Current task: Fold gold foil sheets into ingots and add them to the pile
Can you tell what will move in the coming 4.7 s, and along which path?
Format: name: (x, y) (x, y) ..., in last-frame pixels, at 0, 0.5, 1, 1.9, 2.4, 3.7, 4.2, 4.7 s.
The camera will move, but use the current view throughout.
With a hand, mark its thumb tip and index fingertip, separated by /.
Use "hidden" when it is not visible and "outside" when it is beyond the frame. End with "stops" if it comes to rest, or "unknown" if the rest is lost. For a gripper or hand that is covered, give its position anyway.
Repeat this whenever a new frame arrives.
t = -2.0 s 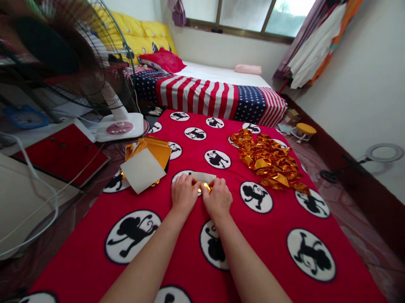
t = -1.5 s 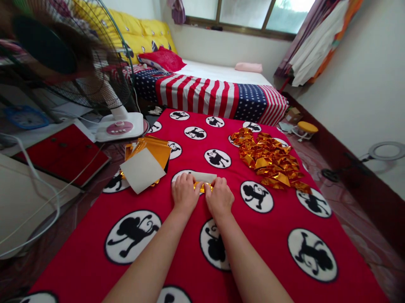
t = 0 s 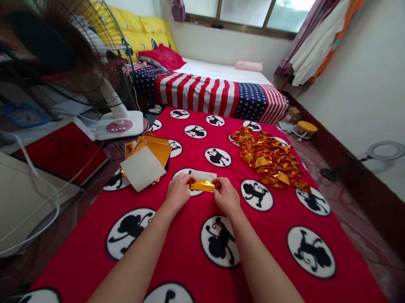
left hand: (190, 185)/(196, 182) (195, 186)/(195, 182) (200, 186)/(195, 182) (195, 183)/(195, 182) (190, 178)/(189, 179) (195, 179)/(194, 172) (188, 176)/(186, 167) (191, 186)/(195, 181)
right hand: (214, 189)/(213, 183) (211, 189)/(213, 184) (206, 187)/(213, 184) (213, 185)/(213, 185) (216, 183)/(217, 183) (213, 184)/(214, 185) (210, 189)/(204, 182) (206, 191)/(202, 192)

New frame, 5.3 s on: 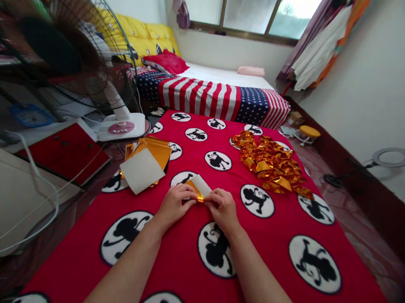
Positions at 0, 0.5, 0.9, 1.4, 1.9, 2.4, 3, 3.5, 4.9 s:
right hand: (206, 201)/(204, 201) (207, 205)/(205, 205) (210, 205)/(208, 206) (212, 207)/(207, 206) (211, 205)/(207, 205) (209, 203)/(209, 207) stops

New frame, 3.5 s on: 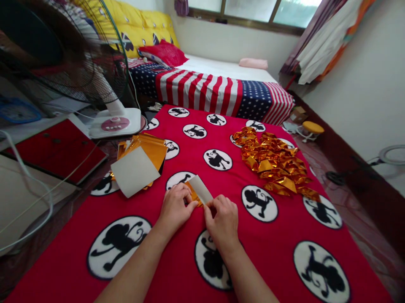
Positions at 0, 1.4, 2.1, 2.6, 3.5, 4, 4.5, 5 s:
left hand: (195, 201)/(190, 205) (192, 199)/(191, 200) (195, 200)/(190, 201) (196, 198)/(190, 200) (189, 200)/(189, 200) (188, 201)/(190, 202) (180, 188)/(182, 179) (191, 192)/(194, 190)
right hand: (208, 205)/(208, 209) (205, 205)/(198, 200) (206, 205)/(199, 200) (208, 206)/(204, 200) (201, 196)/(206, 199) (204, 195)/(209, 195) (206, 197)/(210, 203) (205, 196)/(208, 203)

